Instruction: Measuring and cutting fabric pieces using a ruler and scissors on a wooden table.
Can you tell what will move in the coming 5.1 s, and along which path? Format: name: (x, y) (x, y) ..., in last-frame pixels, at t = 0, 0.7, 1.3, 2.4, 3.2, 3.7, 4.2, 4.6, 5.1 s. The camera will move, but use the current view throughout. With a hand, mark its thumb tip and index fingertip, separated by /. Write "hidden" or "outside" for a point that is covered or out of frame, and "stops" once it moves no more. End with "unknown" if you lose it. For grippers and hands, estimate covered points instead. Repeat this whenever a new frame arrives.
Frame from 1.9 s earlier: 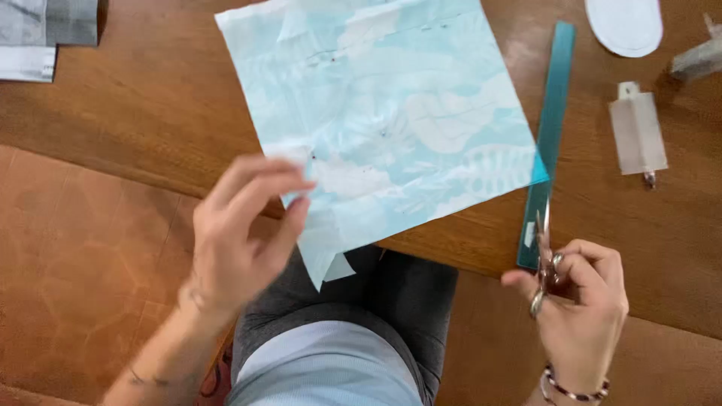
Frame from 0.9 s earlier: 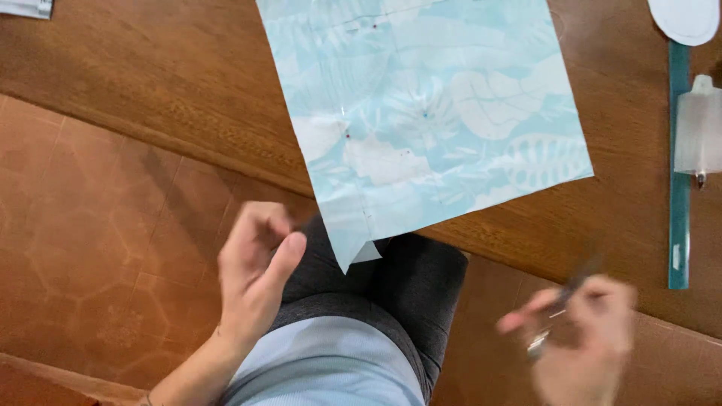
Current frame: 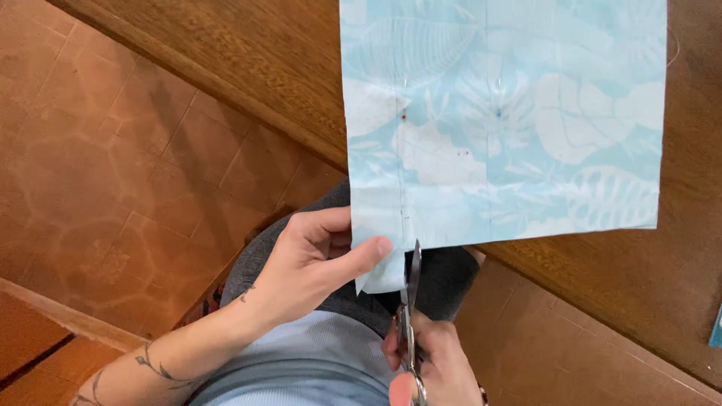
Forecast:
light blue leaf-print fabric panel: (502, 107) (492, 97) (491, 97) (492, 99) (493, 70) (499, 57) (497, 56) (500, 21) outside
metal scissors: (408, 319) (405, 300) (402, 295) (403, 289) (406, 250) (404, 246) (397, 247) (398, 223) (400, 200)
left hand: (386, 245)/(398, 242) (386, 241)/(385, 252) (383, 239)/(386, 252) (384, 240)/(393, 243) (383, 235)/(393, 237) (388, 223)/(395, 227) (381, 163)/(390, 135) (388, 118)/(386, 147) (390, 105)/(369, 139)
right hand: (415, 380)/(396, 360) (403, 362)/(394, 335) (396, 357)/(388, 336) (375, 346)/(399, 341) (392, 306)/(394, 297) (381, 297)/(386, 293) (381, 303)/(391, 303) (389, 272)/(386, 281) (382, 242)/(389, 263)

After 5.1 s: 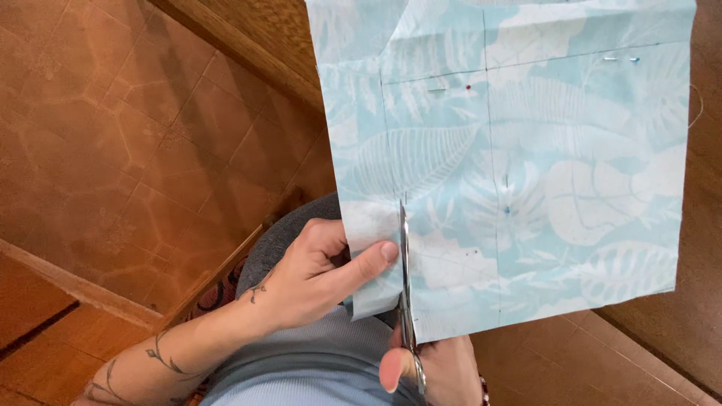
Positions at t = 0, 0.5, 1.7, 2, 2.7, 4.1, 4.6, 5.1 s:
light blue leaf-print fabric panel: (505, 156) (502, 154) (485, 88) (486, 85) (490, 69) (497, 58) (512, 58) outside
metal scissors: (407, 299) (401, 296) (402, 246) (405, 251) (399, 241) (394, 204) (447, 256) outside
left hand: (390, 250)/(371, 276) (379, 233)/(392, 235) (368, 174)/(340, 209) (370, 172)/(340, 208) (373, 96)/(308, 122) (361, 99)/(318, 136) (364, 98)/(328, 139) outside
right hand: (393, 376)/(401, 359) (364, 357)/(404, 349) (393, 301)/(402, 301) (385, 311)/(402, 304) (375, 301)/(406, 302) (359, 256)/(407, 262) (461, 325)/(448, 318) outside

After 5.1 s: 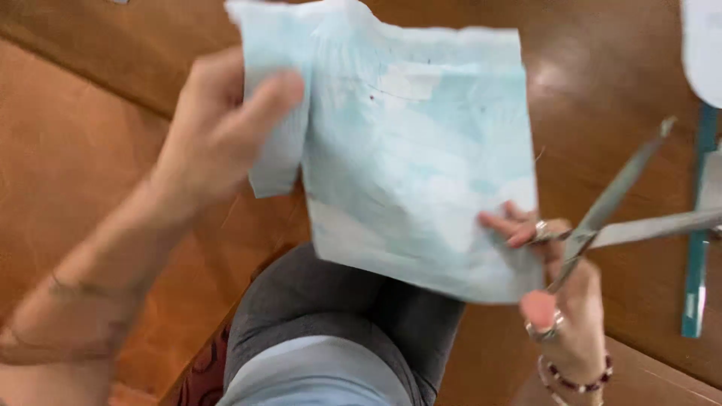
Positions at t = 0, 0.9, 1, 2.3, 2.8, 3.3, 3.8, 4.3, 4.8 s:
light blue leaf-print fabric panel: (406, 158) (466, 223) (465, 216) (473, 214) (465, 217) (466, 218) (464, 214) (460, 213) (452, 234)
metal scissors: (581, 239) (450, 398) (455, 393) (397, 400) (399, 397) (399, 397) (389, 393) (387, 388) (404, 400)
left hand: (293, 77)/(255, 108) (542, 273)/(591, 267) (529, 276)/(589, 249) (438, 351)/(420, 357) (430, 359)/(420, 350) (430, 359)/(424, 343) (426, 355)/(424, 346) (419, 352)/(418, 338) (412, 356)/(421, 326)
right hand: (531, 309)/(517, 251) outside/(387, 380) outside/(439, 362) outside outside outside outside outside outside

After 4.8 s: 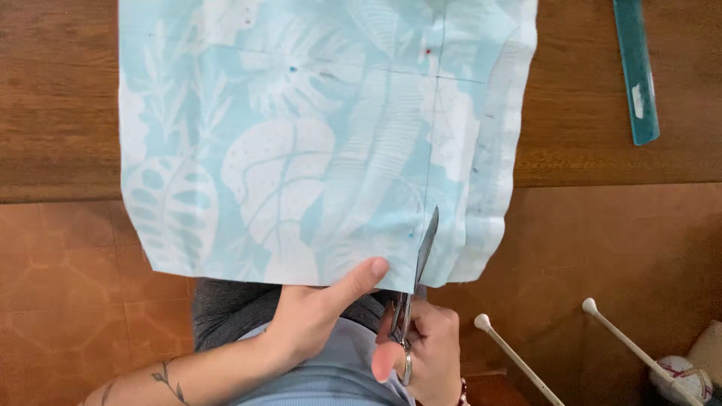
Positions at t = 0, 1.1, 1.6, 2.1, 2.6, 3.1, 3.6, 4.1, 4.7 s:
light blue leaf-print fabric panel: (318, 130) (324, 123) (336, 125) (335, 126) (334, 143) (330, 143) (326, 143) (323, 138) (314, 152)
metal scissors: (410, 295) (414, 287) (412, 277) (424, 269) (423, 275) (421, 270) (416, 267) (410, 253) (403, 248)
left hand: (379, 266)/(372, 230) (380, 259)/(372, 227) (382, 251)/(376, 229) (388, 256)/(379, 216) (386, 275)/(381, 242) (381, 272)/(370, 233) (376, 271)/(370, 248) (289, 334)/(357, 342) (395, 119)/(363, 46)
right hand: (386, 367)/(388, 348) (382, 343)/(402, 336) (377, 322)/(393, 330) (401, 327)/(408, 315) (397, 326)/(410, 323) (391, 321)/(416, 322) (380, 301)/(377, 318) (395, 309)/(395, 302) (390, 295)/(391, 299)

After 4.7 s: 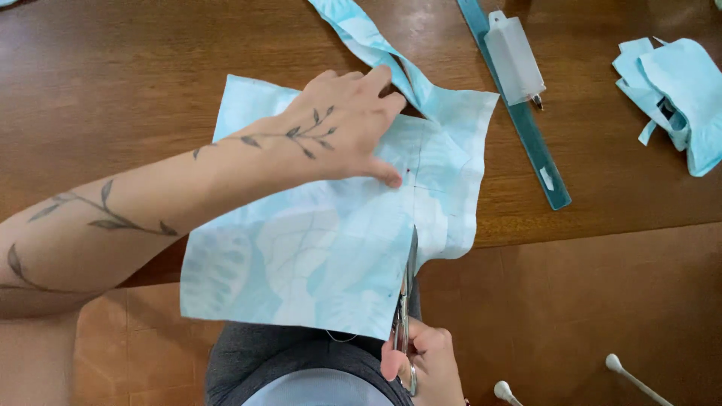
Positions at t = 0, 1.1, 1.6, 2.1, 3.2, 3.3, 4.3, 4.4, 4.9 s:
light blue leaf-print fabric panel: (327, 212) (325, 228) (319, 217) (316, 212) (297, 211) (297, 211) (286, 231) (291, 236) (323, 241)
metal scissors: (406, 310) (401, 341) (395, 329) (392, 323) (387, 293) (387, 293) (385, 286) (390, 286) (416, 300)
left hand: (402, 188)/(378, 127) (410, 203)/(405, 180) (411, 195)/(407, 174) (407, 190)/(410, 176) (395, 197)/(390, 175) (396, 196)/(395, 173) (388, 220)/(405, 193) (390, 222)/(429, 196) (413, 237)/(466, 208)
right hand: (391, 358)/(392, 366) outside/(383, 401) (356, 390)/(384, 395) (352, 383)/(380, 395) (352, 351)/(372, 350) (350, 344)/(369, 353) (361, 362)/(360, 339) (364, 359)/(362, 339) (374, 359)/(394, 359)

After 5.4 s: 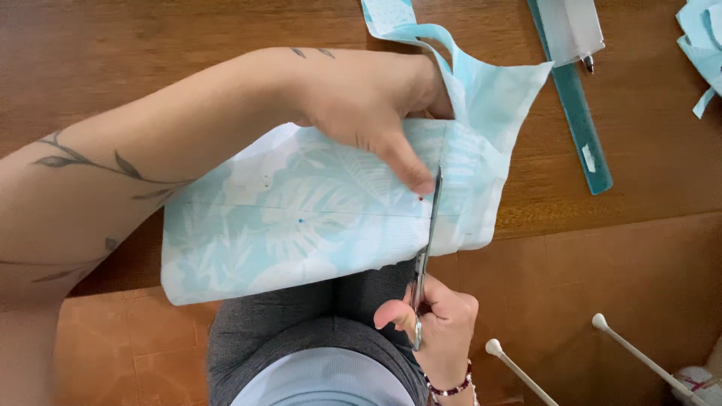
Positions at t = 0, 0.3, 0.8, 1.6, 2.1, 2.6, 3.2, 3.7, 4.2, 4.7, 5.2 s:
light blue leaf-print fabric panel: (318, 214) (316, 209) (317, 217) (318, 214) (316, 208) (315, 214) (307, 215) (276, 198) (301, 243) stops
metal scissors: (424, 256) (425, 253) (434, 243) (434, 239) (431, 234) (431, 232) (429, 223) (423, 228) (443, 234) (503, 253) (525, 247)
light blue fabric offcut strip: hidden hidden hidden hidden hidden hidden (483, 144) (483, 144) (516, 151) (565, 140) (597, 145)
left hand: (424, 193)/(428, 174) (431, 167)/(415, 167) (437, 187)/(433, 185) (437, 192)/(432, 189) (438, 149)/(436, 151) (437, 159)/(419, 164) (430, 159)/(418, 163) (348, 49)/(346, 3) (494, 120)/(455, 101) (560, 126)/(522, 123) (635, 111)/(556, 118)
right hand: (384, 313)/(407, 323) (381, 306)/(413, 322) (403, 313)/(415, 303) (399, 304)/(418, 304) (384, 287)/(416, 306) (395, 295)/(418, 298) (384, 270)/(409, 298) (387, 274)/(392, 298) (416, 279)/(411, 306) (498, 333)/(441, 314) (517, 326)/(457, 307)

